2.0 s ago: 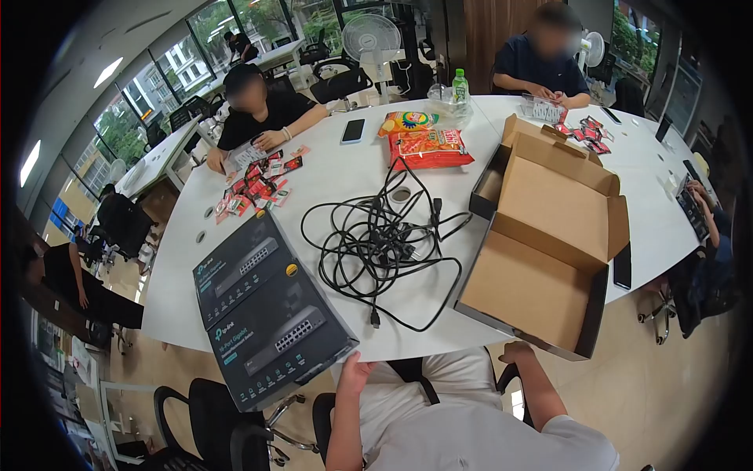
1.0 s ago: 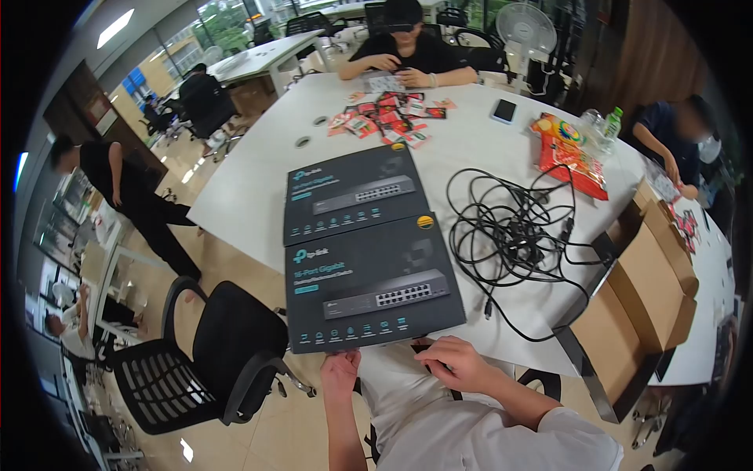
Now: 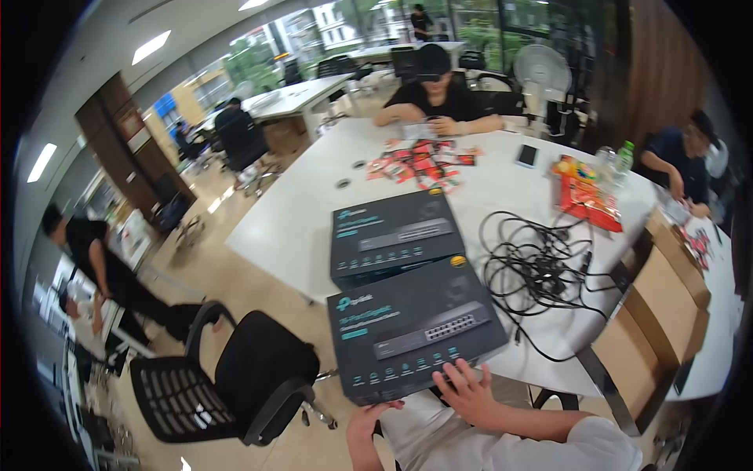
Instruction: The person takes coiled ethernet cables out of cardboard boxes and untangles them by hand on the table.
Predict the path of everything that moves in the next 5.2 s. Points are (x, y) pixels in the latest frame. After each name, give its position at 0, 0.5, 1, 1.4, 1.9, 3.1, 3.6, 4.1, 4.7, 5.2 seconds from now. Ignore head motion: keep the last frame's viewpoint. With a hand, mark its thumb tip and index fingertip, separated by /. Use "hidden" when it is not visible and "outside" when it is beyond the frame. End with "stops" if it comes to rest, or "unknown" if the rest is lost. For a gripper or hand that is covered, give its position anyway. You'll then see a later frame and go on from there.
black TP-Link switch box with hinged lid: (414, 330) (426, 332) (410, 288) (413, 286) (425, 279) (416, 272) stops
long gray ethernet cable (thick coil): hidden hidden (392, 323) (393, 317) (445, 318) (605, 306) (602, 309) (553, 299) (525, 305) (551, 328)
empty open cardboard box with black sides: (647, 336) (647, 336) (647, 336) (647, 336) (647, 336) (659, 344) stops
left hand: (391, 404)/(395, 395) (378, 419)/(382, 387) (379, 253)/(360, 216) (412, 352)/(399, 328) (409, 360)/(410, 343) (563, 327)/(568, 313) (577, 353)/(574, 352) (503, 315)/(504, 317) (479, 317)/(483, 319) (512, 336)/(515, 337)
right hand: (452, 393)/(439, 377) (458, 402)/(440, 380) (486, 371)/(484, 362) (484, 364)/(482, 357) (485, 368)/(485, 360) (617, 400)/(623, 409) (623, 360)/(628, 338) (565, 337)/(574, 318) (541, 331)/(538, 316) (552, 354)/(542, 352)

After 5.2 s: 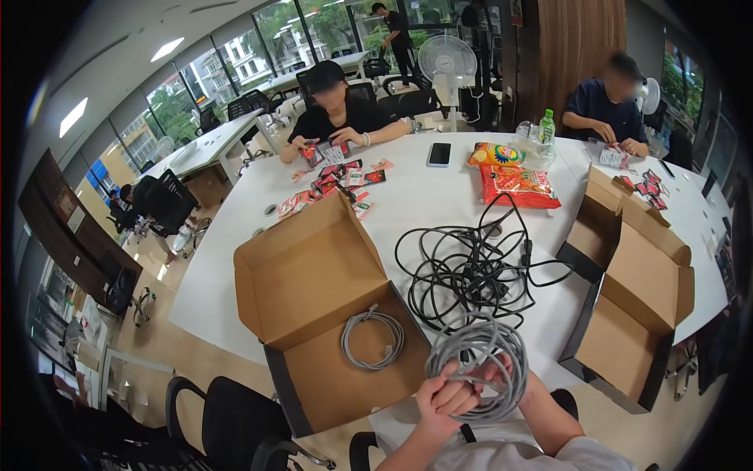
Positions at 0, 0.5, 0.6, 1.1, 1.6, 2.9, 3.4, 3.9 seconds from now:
long gray ethernet cable (thick coil): (476, 370) (512, 375) (510, 373) (481, 353) (454, 346) (497, 340) (500, 336) (519, 355)
left hand: (438, 379)/(443, 379) (477, 384)/(483, 386) (475, 385)/(482, 385) (487, 389)/(484, 385) (461, 377)/(458, 381) (479, 374)/(479, 364) (480, 362)/(482, 354) (508, 381)/(517, 365)
right hand: (498, 379)/(485, 380) (499, 384)/(494, 376) (506, 371)/(503, 365) (500, 366)/(510, 355) (515, 343)/(503, 343) (557, 320)/(553, 315) (586, 321)/(585, 317) (650, 313)/(649, 308)

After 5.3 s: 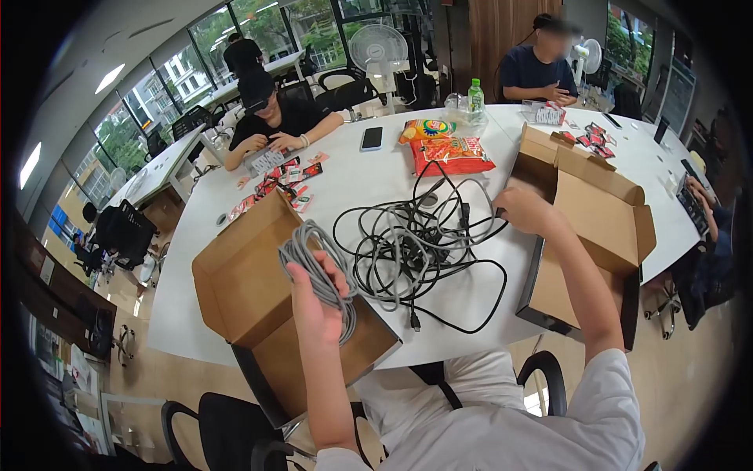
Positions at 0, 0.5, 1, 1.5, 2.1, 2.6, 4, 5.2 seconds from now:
long gray ethernet cable (thick coil): (347, 261) (407, 237) (408, 225) (415, 235) (410, 196) (416, 199) (412, 218) (433, 239)
left hand: (287, 261)/(320, 255) (399, 216)/(413, 207) (344, 217)/(368, 214) (401, 212)/(406, 214) (330, 187)/(334, 186) (390, 182)/(402, 181) (335, 202)/(344, 201) (312, 318)/(304, 308)
right hand: (508, 215)/(498, 208) (411, 232)/(402, 229) (449, 184)/(442, 197) (428, 202)/(425, 202) (496, 155)/(491, 161) (409, 206)/(421, 185) (451, 161)/(452, 162) (450, 267)/(431, 240)

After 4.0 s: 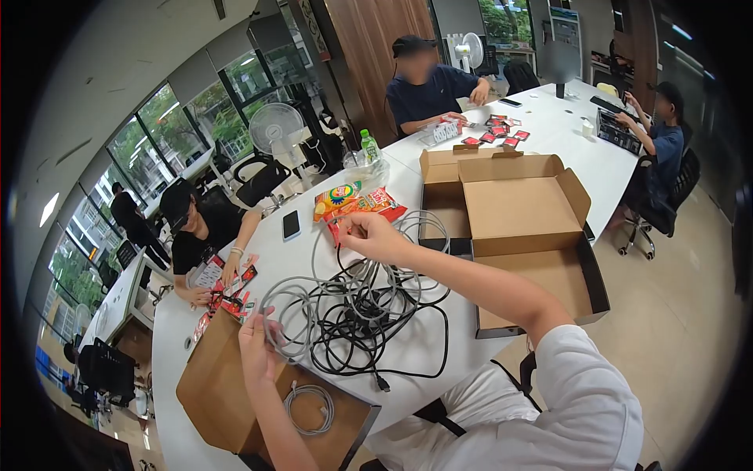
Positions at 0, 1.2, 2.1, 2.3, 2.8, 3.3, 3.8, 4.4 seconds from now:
long gray ethernet cable (thick coil): (341, 294) (372, 303) stops
short gray ethernet cable (thin coil): (308, 410) (313, 409) (400, 360) (415, 347) (450, 329) (462, 315) (336, 344) (291, 401)
left hand: (261, 315)/(270, 308) (295, 410)/(284, 404) (370, 371)/(367, 362) (394, 352)/(392, 340) (436, 342)/(423, 318) (451, 337)/(436, 309) (333, 371)/(333, 353) (281, 423)/(288, 408)
right hand: (343, 240)/(345, 241) (377, 337)/(351, 318) (396, 333)/(373, 346) (425, 343)/(396, 330) (441, 310)/(438, 289) (461, 329)/(450, 292) (402, 358)/(397, 342) (340, 369)/(327, 362)

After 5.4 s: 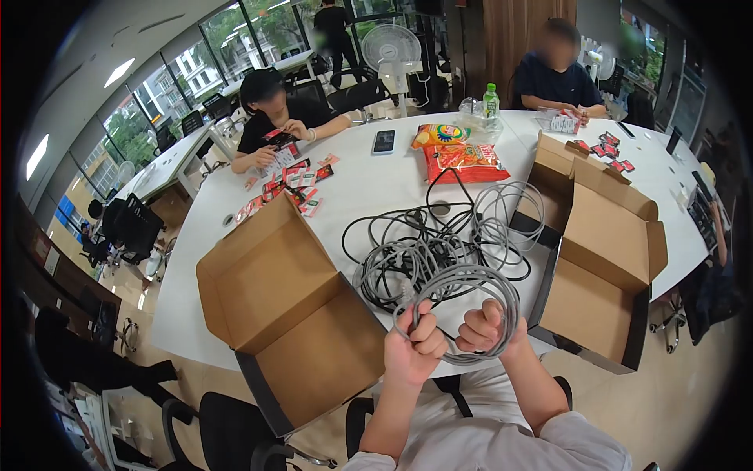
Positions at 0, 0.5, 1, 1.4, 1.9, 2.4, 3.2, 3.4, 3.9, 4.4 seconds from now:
short gray ethernet cable (thin coil): (464, 313) (491, 306) (466, 318) (448, 340) (428, 352) (381, 277) (437, 283) (428, 281) (420, 295) (466, 320)
left hand: (406, 305)/(420, 312) (440, 293)/(451, 300) (415, 311)/(423, 318) (398, 326)/(404, 336) (369, 343)/(372, 356) (343, 304)/(349, 320) (387, 294)/(398, 296) (374, 300)/(386, 302) (369, 313)/(382, 320) (418, 348)/(427, 365)
right hand: (518, 305)/(498, 326) (535, 297)/(524, 317) (500, 297)/(500, 322) (483, 331)/(481, 349) (466, 351)/(464, 357) (461, 290)/(461, 244) (491, 278)/(477, 272) (479, 294)/(476, 278) (457, 338)/(456, 314) (472, 323)/(486, 306)

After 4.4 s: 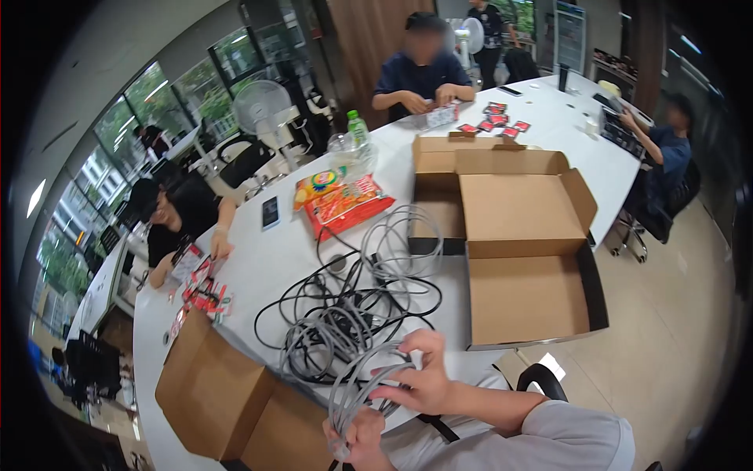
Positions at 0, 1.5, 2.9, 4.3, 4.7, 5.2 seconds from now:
short gray ethernet cable (thin coil): (367, 394) (285, 421) (346, 378) outside outside outside
left hand: (329, 436)/(352, 442) (265, 456)/(278, 456) (267, 421)/(313, 367) outside outside outside
right hand: (375, 394)/(379, 377) (373, 433)/(370, 421) (386, 413)/(374, 339) (149, 334)/(152, 302) (154, 324)/(151, 278) (228, 244)/(229, 235)

